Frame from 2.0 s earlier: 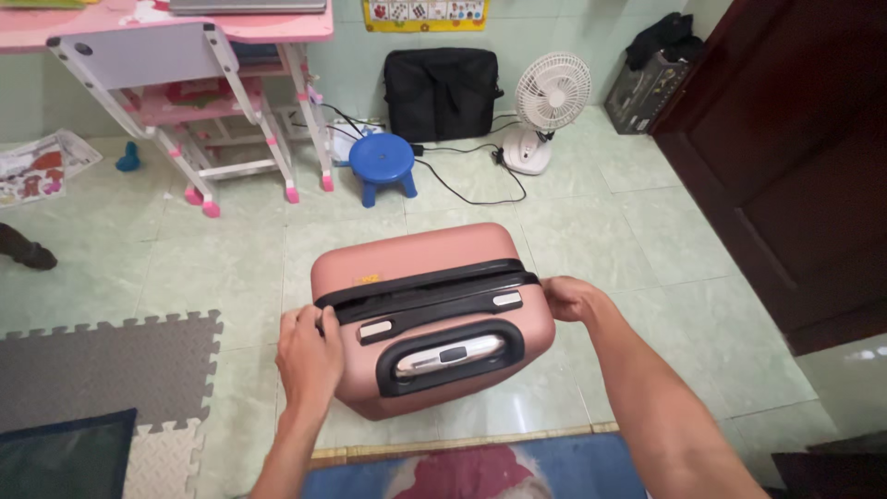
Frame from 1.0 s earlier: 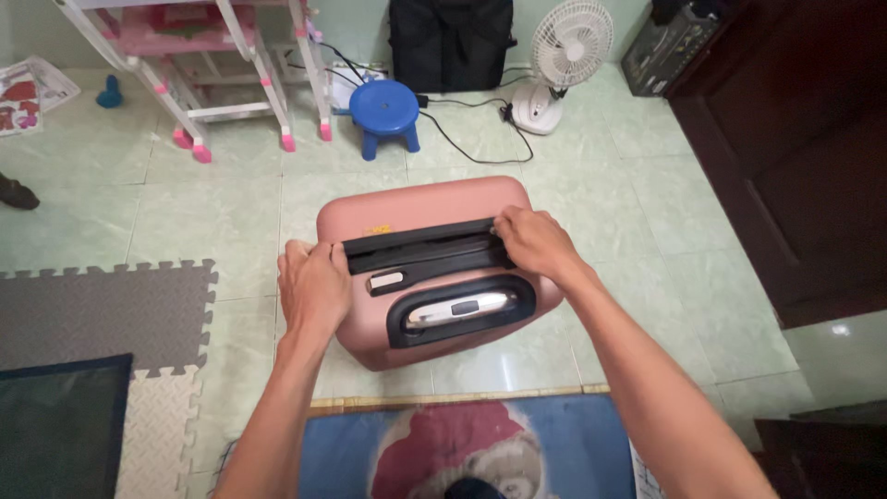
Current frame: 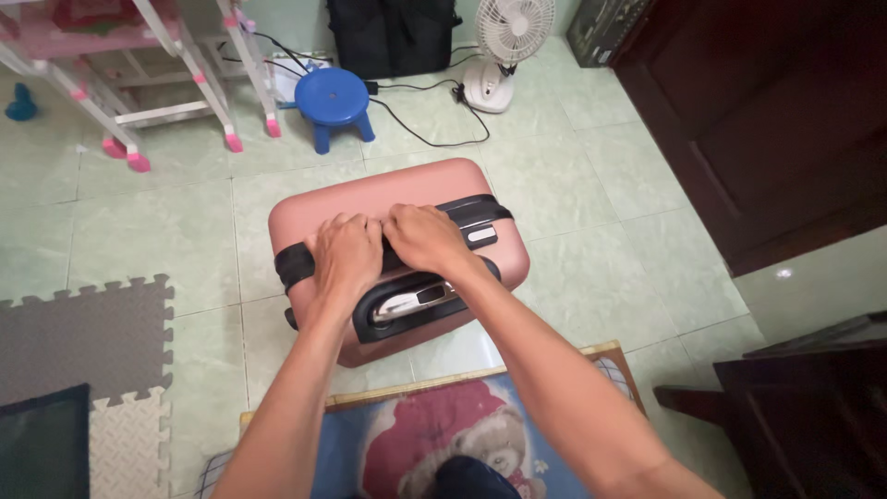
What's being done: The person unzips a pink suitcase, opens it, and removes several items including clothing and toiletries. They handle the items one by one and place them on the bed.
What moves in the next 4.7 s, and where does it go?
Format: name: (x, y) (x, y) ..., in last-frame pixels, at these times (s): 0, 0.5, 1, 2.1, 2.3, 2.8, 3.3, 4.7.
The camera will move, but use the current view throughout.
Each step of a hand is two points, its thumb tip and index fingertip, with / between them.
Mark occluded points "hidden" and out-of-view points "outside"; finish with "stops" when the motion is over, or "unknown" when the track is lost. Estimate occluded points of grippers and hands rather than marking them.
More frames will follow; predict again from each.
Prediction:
pink hard-shell suitcase: (399, 255) (402, 258) (400, 255) (388, 267) (394, 263) (412, 268) (404, 278) (400, 275)
left hand: (374, 222)/(371, 230) (378, 225)/(372, 234) (380, 230)/(373, 237) (372, 227)/(369, 233) (374, 225)/(366, 227) (381, 233)/(376, 234) (377, 234)/(363, 234) (361, 286)/(342, 260)
right hand: (391, 221)/(400, 229) (394, 225)/(402, 230) (393, 224)/(401, 231) (382, 221)/(395, 229) (383, 224)/(393, 228) (396, 230)/(403, 231) (418, 235)/(429, 221) (452, 268)/(460, 241)

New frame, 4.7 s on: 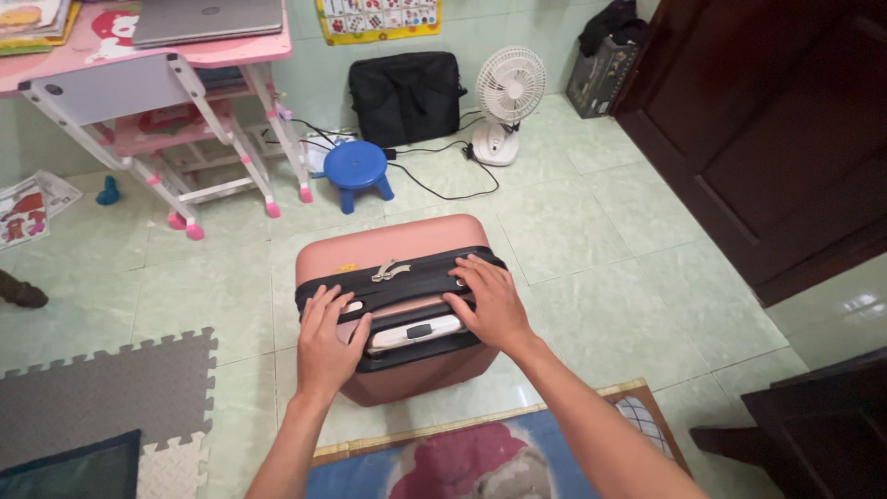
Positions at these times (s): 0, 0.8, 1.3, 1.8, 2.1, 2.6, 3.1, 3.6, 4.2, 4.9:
left hand: (367, 316)/(350, 294) (381, 274)/(384, 254) (385, 278)/(397, 257) (384, 276)/(395, 258) (376, 273)/(375, 260) (369, 278)/(373, 269) (380, 292)/(360, 264) (343, 285)/(308, 259) stops
right hand: (448, 296)/(455, 273) (403, 270)/(402, 261) (403, 278)/(413, 263) (400, 267)/(407, 253) (397, 260)/(401, 251) (404, 261)/(404, 255) (440, 270)/(452, 239) (452, 274)/(461, 244) (456, 275)/(464, 245) (460, 271)/(467, 240)

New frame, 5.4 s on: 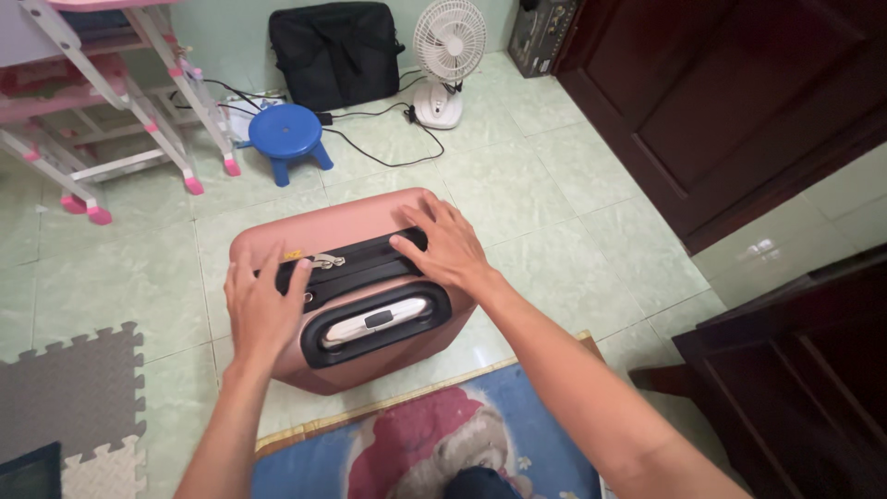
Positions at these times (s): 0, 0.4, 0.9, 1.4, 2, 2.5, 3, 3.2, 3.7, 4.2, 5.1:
left hand: (305, 267)/(279, 244) (304, 271)/(287, 250) (296, 274)/(285, 254) (291, 275)/(282, 255) (279, 278)/(273, 261) (279, 276)/(274, 259) (280, 276)/(275, 259) (279, 277)/(275, 258) (277, 276)/(274, 260) (277, 277)/(273, 260) (173, 345)/(186, 333)
right hand: (397, 244)/(405, 208) (401, 242)/(403, 213) (402, 242)/(403, 214) (403, 241)/(403, 213) (405, 238)/(404, 214) (406, 238)/(404, 214) (407, 239)/(405, 215) (407, 238)/(405, 214) (408, 238)/(405, 214) (408, 238)/(405, 214) (499, 232)/(494, 231)

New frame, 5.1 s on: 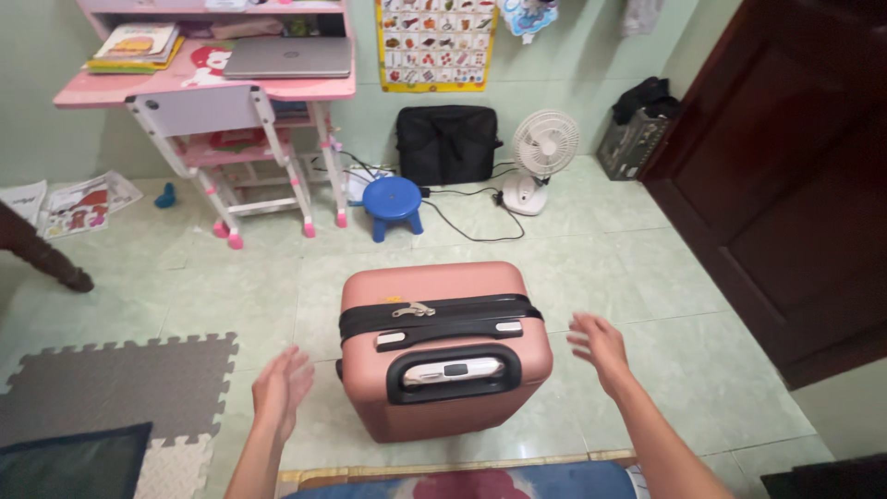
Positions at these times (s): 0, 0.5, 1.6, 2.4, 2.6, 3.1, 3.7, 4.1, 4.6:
left hand: (285, 357)/(294, 349) (293, 435)/(306, 434) (423, 321)/(411, 295) (401, 316)/(403, 297) (407, 318)/(404, 302) (408, 317)/(404, 312) (409, 318)/(406, 311) (413, 319)/(409, 312) (429, 337)/(418, 318)
right hand: (582, 319)/(577, 318) (563, 457)/(553, 458) (474, 313)/(475, 292) (455, 307)/(462, 296) (422, 319)/(423, 301) (429, 315)/(425, 304) (428, 311)/(430, 297) (447, 315)/(445, 309) (460, 328)/(468, 315)

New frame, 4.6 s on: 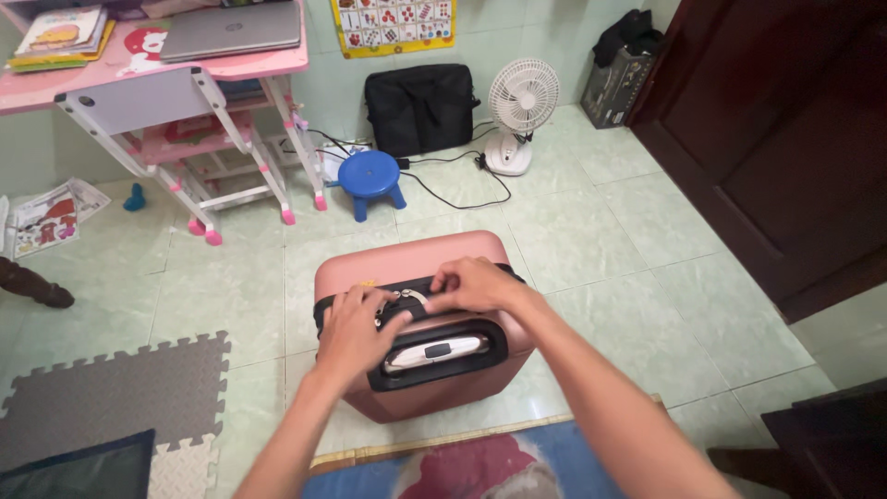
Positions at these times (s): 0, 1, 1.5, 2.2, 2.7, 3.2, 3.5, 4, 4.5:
pink hard-shell suitcase: (423, 324) (449, 298) (420, 295) (423, 298) (426, 287) (421, 291) (408, 294) (415, 292) (408, 297)
left hand: (403, 322)/(389, 303) (404, 265)/(383, 243) (401, 259)/(371, 258) (397, 257)/(378, 249) (415, 261)/(375, 244) (405, 266)/(372, 246) (387, 267)/(365, 242) (389, 263)/(375, 231) (376, 259)/(371, 227)
right hand: (434, 309)/(442, 294) (431, 281)/(459, 273) (392, 295)/(403, 280) (448, 311)/(454, 275) (454, 302)/(460, 269) (442, 316)/(452, 279) (413, 330)/(428, 292) (425, 269)/(429, 224) (426, 262)/(445, 213)

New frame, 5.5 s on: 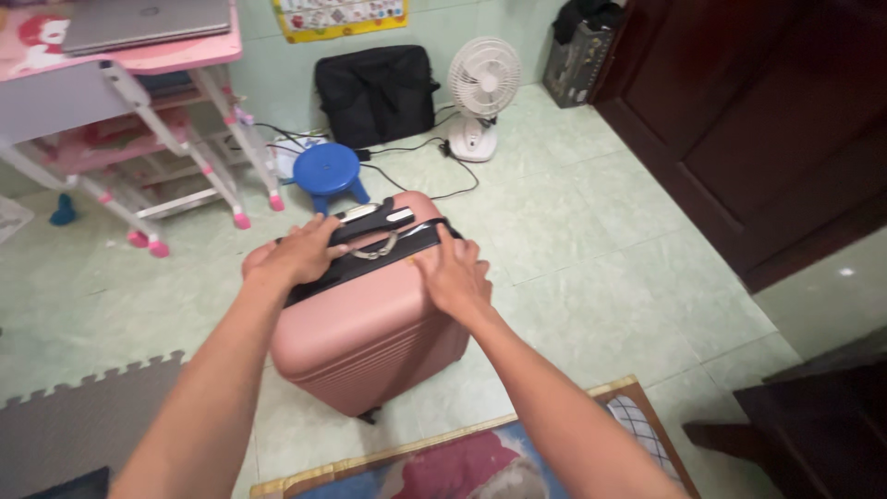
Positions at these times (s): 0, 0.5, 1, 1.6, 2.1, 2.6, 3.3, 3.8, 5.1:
pink hard-shell suitcase: (366, 299) (369, 307) (374, 311) (381, 320) (384, 326) (381, 324) (377, 323) (383, 320) (380, 316)
left hand: (348, 250)/(341, 224) (306, 267)/(304, 239) (314, 271)/(315, 244) (323, 280)/(325, 251) (381, 288)/(390, 272) (383, 278)/(376, 278) (392, 276)/(378, 278) (368, 274)/(352, 278) (253, 309)/(255, 316)
right hand: (412, 259)/(441, 223) (424, 267)/(456, 235) (432, 280)/(466, 249) (442, 294)/(475, 262) (421, 278)/(405, 266) (422, 275)/(426, 275) (406, 269)/(416, 271) (415, 266)/(429, 272) (483, 249)/(482, 261)

